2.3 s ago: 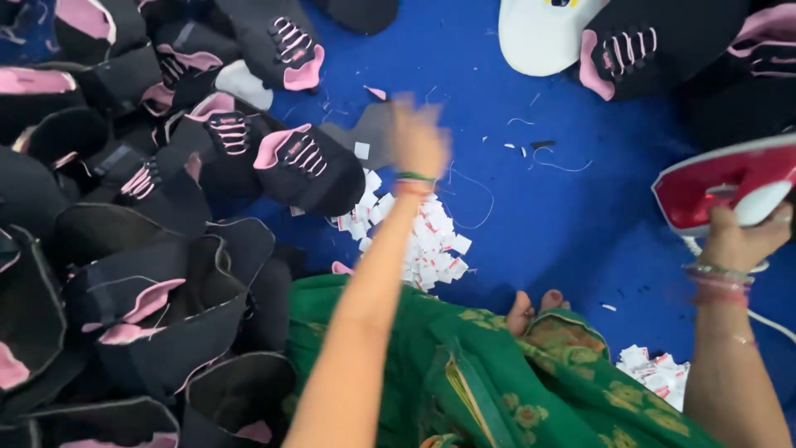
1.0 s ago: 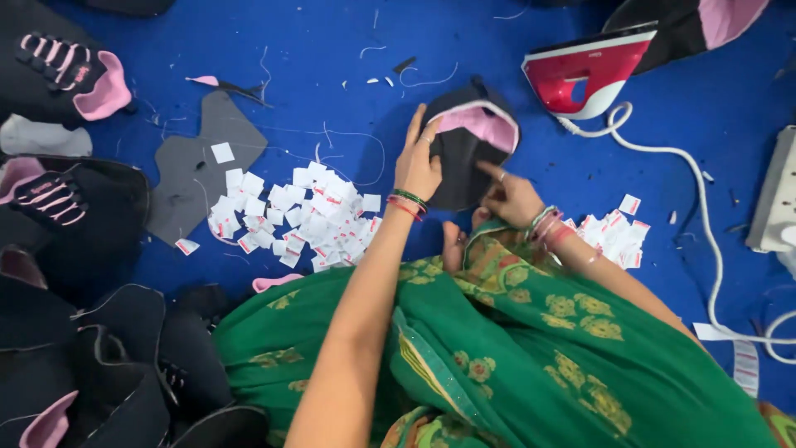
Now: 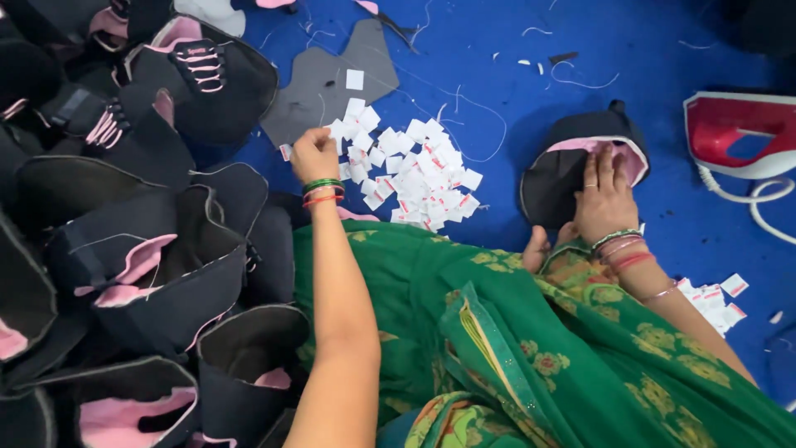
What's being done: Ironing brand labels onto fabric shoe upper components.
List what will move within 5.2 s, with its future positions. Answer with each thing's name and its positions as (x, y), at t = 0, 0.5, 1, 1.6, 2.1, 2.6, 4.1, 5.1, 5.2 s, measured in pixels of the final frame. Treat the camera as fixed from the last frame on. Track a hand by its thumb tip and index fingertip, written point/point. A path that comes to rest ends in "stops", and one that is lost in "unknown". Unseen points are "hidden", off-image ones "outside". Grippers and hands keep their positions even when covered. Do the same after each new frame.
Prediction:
red and white electric iron: (744, 134) (744, 134) (744, 134) (744, 134) (744, 134) (744, 134) (737, 135) (637, 190) (638, 191)
black shoe upper with pink lining: (580, 164) (587, 160) (593, 147) (597, 139) (591, 139) (595, 145) (589, 153) stops
small white brand label: hidden (349, 148) (360, 147) (610, 130) (611, 121) (620, 124) (594, 130) stops
left hand: (334, 143)/(329, 131) (347, 153)/(340, 141) (357, 152)/(354, 144) (581, 128)/(582, 127) (579, 125)/(577, 118) (569, 153)/(584, 133) (557, 160)/(570, 133) (552, 155)/(566, 131) (546, 164)/(565, 139)
right hand: (575, 197)/(592, 153) (580, 187)/(598, 145) (582, 174)/(602, 132) (575, 184)/(589, 146) (574, 184)/(592, 142) (575, 185)/(586, 142) (723, 155)/(753, 155) (612, 165)/(643, 145) (613, 165)/(646, 143)

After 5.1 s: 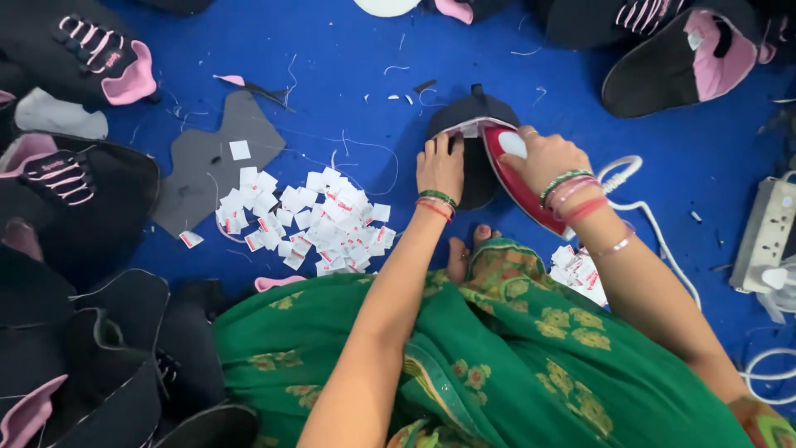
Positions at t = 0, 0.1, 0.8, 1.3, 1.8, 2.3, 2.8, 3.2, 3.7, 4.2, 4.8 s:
red and white electric iron: (527, 174) (528, 175) (522, 186) (516, 177) (503, 173) (572, 221) (577, 79) (600, 127) (597, 118) stops
black shoe upper with pink lining: (474, 147) (475, 148) (477, 150) (471, 154) (473, 154) (476, 154) (467, 161) (466, 174) hidden hidden hidden
black shoe upper with pink lining: (77, 197) (77, 197) (77, 197) (77, 197) (77, 197) (77, 197) (77, 197) (77, 197) (77, 197) (77, 177) (418, 153)
small white brand label: (470, 129) (470, 129) (470, 129) (470, 129) (470, 129) (470, 129) (470, 129) (471, 158) hidden hidden hidden
left hand: (454, 157)/(458, 133) (450, 167)/(459, 140) (450, 179)/(439, 134) (447, 179)/(436, 138) (449, 181)/(438, 139) (435, 175)/(435, 136) (451, 171)/(456, 153) (445, 149)/(458, 140) outside (142, 182)/(81, 134) (367, 138)/(378, 124)
right hand: (502, 157)/(523, 132) (501, 157)/(524, 130) (493, 175)/(509, 152) (492, 158)/(511, 133) (479, 162)/(496, 133) (538, 198)/(557, 168) (566, 106)/(587, 99) (573, 151)/(591, 138) (579, 169)/(599, 155) (557, 181)/(558, 179) (457, 183)/(456, 147)

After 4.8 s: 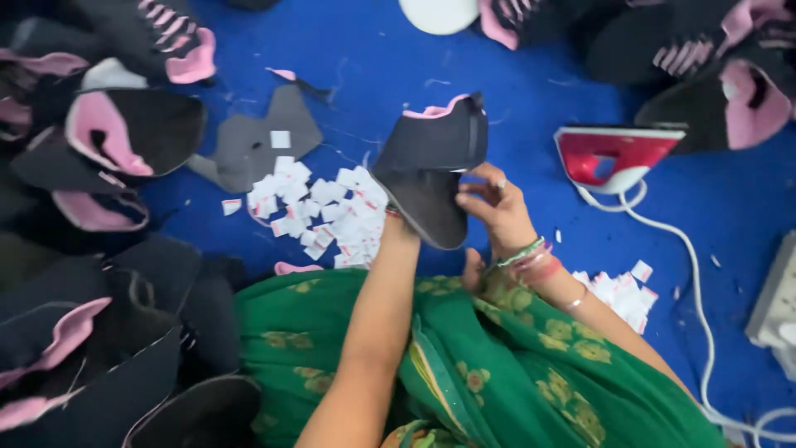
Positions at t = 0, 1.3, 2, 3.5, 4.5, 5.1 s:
black shoe upper with pink lining: (432, 168) (493, 190) (493, 186) (498, 184) (501, 183) (509, 168)
small white brand label: hidden hidden hidden (497, 171) (499, 168) (497, 154)
left hand: (386, 150)/(398, 138) (418, 182)/(436, 172) (257, 197)/(251, 192) (482, 183)/(489, 175) (482, 190)/(490, 167) (484, 178)/(494, 155)
right hand: (467, 202)/(469, 167) (499, 208)/(490, 167) (496, 193)/(496, 176) (488, 221)/(490, 181) (510, 193)/(498, 169) (520, 190)/(515, 170)

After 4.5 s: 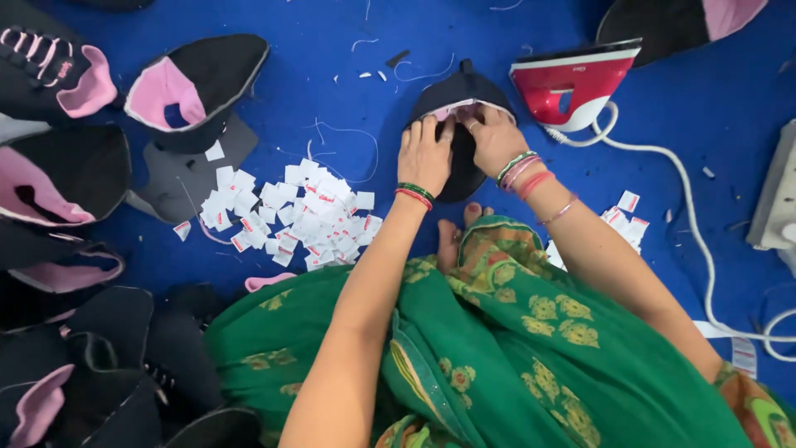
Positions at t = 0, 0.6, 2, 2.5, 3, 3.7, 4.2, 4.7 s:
red and white electric iron: (572, 87) (572, 87) (515, 162) (488, 144) (484, 159) (479, 141) (475, 145) (564, 84)
black shoe upper with pink lining: (458, 134) (463, 116) (462, 116) (451, 122) (455, 118) (450, 122) (452, 124) (439, 111)
small white brand label: (458, 116) (439, 99) stops
left hand: (446, 143)/(449, 115) (445, 129)/(452, 101) (442, 128)/(447, 101) (425, 138)/(420, 104) (427, 141)/(416, 100) (423, 141)/(414, 98) (418, 141)/(418, 101) (431, 127)/(428, 94)
right hand: (479, 139)/(461, 115) (485, 135)/(474, 114) (491, 134)/(509, 100) (462, 123)/(472, 88) (463, 149)/(476, 116) (458, 141)/(472, 106) (456, 145)/(471, 115) (552, 101)/(592, 80)

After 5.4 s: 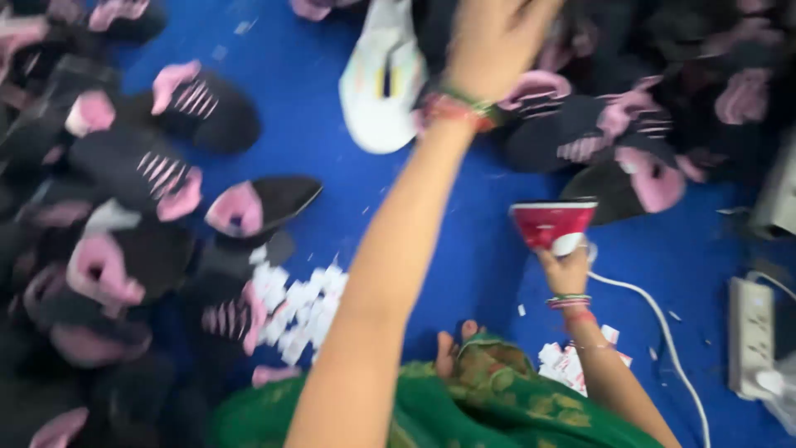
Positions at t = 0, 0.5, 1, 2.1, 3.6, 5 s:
red and white electric iron: (553, 225) (566, 198) stops
black shoe upper with pink lining: (259, 207) (247, 185) (469, 237) (475, 235) (472, 230) (469, 220)
small white brand label: hidden hidden (610, 294) (620, 293) (468, 221) (463, 205)
left hand: (546, 19)/(547, 17) (277, 189)/(282, 182) (440, 252)/(446, 243) (457, 262)/(469, 252) (463, 252)/(466, 227) (464, 239)/(460, 207)
right hand: (539, 248)/(557, 233) (529, 283)/(527, 276) (478, 270)/(485, 239) (617, 294)/(620, 293) (478, 259)/(472, 231) (543, 234)/(578, 225)

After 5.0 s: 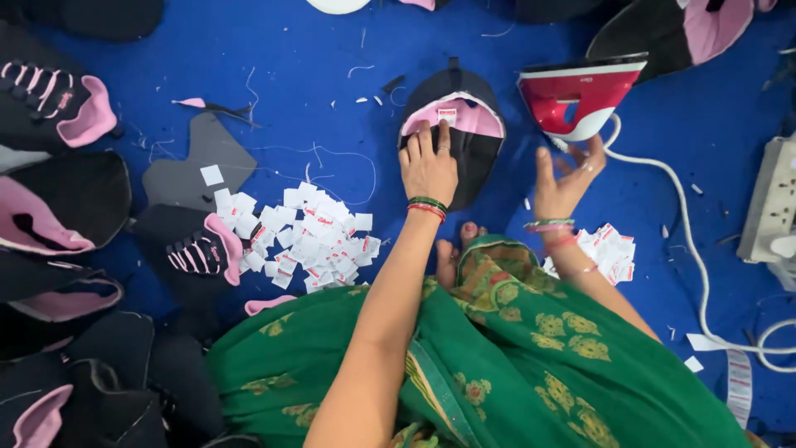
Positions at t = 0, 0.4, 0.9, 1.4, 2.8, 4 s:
red and white electric iron: (578, 100) (543, 146) (500, 147) (493, 163) (512, 173) (572, 37)
left hand: (449, 159)/(443, 121) (448, 157)/(441, 121) (450, 159)/(441, 123) (445, 181)/(442, 148) (434, 177)/(418, 136) outside
right hand: (542, 149)/(583, 135) (541, 148)/(572, 136) (465, 149)/(482, 112) (473, 146)/(490, 113) (475, 158)/(498, 139) (570, 67)/(600, 50)

